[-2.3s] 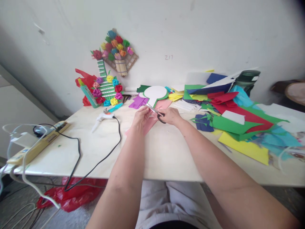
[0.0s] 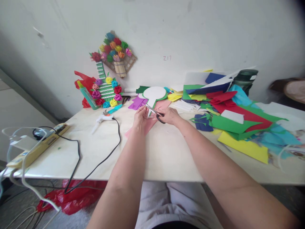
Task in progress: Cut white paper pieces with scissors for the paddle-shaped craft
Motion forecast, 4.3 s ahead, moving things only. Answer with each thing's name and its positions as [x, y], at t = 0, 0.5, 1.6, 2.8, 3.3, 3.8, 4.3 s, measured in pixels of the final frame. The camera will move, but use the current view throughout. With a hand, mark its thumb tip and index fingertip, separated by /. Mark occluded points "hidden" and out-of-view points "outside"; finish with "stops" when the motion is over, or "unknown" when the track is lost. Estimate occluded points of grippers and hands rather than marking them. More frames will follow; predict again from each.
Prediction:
black-handled scissors: [155, 113] [156, 113] [156, 112] [156, 112] [156, 112] [157, 111] [163, 107]
right hand: [156, 117]/[156, 114] [157, 116]/[157, 114] [157, 116]/[158, 115] [159, 116]/[159, 115] [158, 116]/[158, 114] [159, 114]/[158, 114] [158, 108]/[158, 109]

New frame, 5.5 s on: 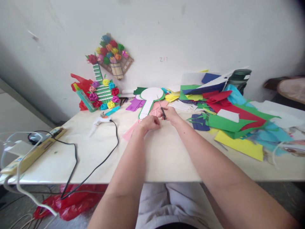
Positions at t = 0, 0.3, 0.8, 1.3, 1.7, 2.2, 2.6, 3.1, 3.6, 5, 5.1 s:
black-handled scissors: [162, 109] [163, 108] [162, 105] [159, 108] [157, 107] [159, 106] [159, 106] [167, 104] [166, 102] [160, 116] [159, 117]
small white paper strip: [154, 121] [155, 124] [142, 109] [151, 114] [150, 113] [150, 109] [151, 113] [157, 110] [157, 111] [144, 113] [144, 113]
left hand: [159, 127]/[159, 125] [159, 121]/[158, 119] [142, 107]/[139, 104] [149, 110]/[147, 109] [148, 108]/[147, 108] [154, 112]/[153, 113] [152, 111]/[150, 112] [155, 113]/[155, 114] [153, 111]/[152, 115] [142, 109]/[143, 109] [141, 109]/[143, 109]
right hand: [157, 110]/[158, 111] [159, 108]/[160, 109] [159, 109]/[160, 104] [154, 111]/[156, 109] [153, 114]/[154, 109] [154, 110]/[156, 106] [155, 108]/[156, 108] [161, 104]/[164, 105] [161, 108]/[163, 104] [159, 118]/[160, 121] [160, 119]/[160, 123]

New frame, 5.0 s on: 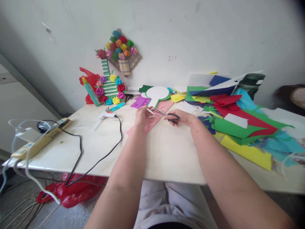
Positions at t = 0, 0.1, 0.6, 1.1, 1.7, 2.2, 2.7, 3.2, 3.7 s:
right hand: [164, 117]/[165, 121] [165, 118]/[165, 122] [163, 121]/[168, 124] stops

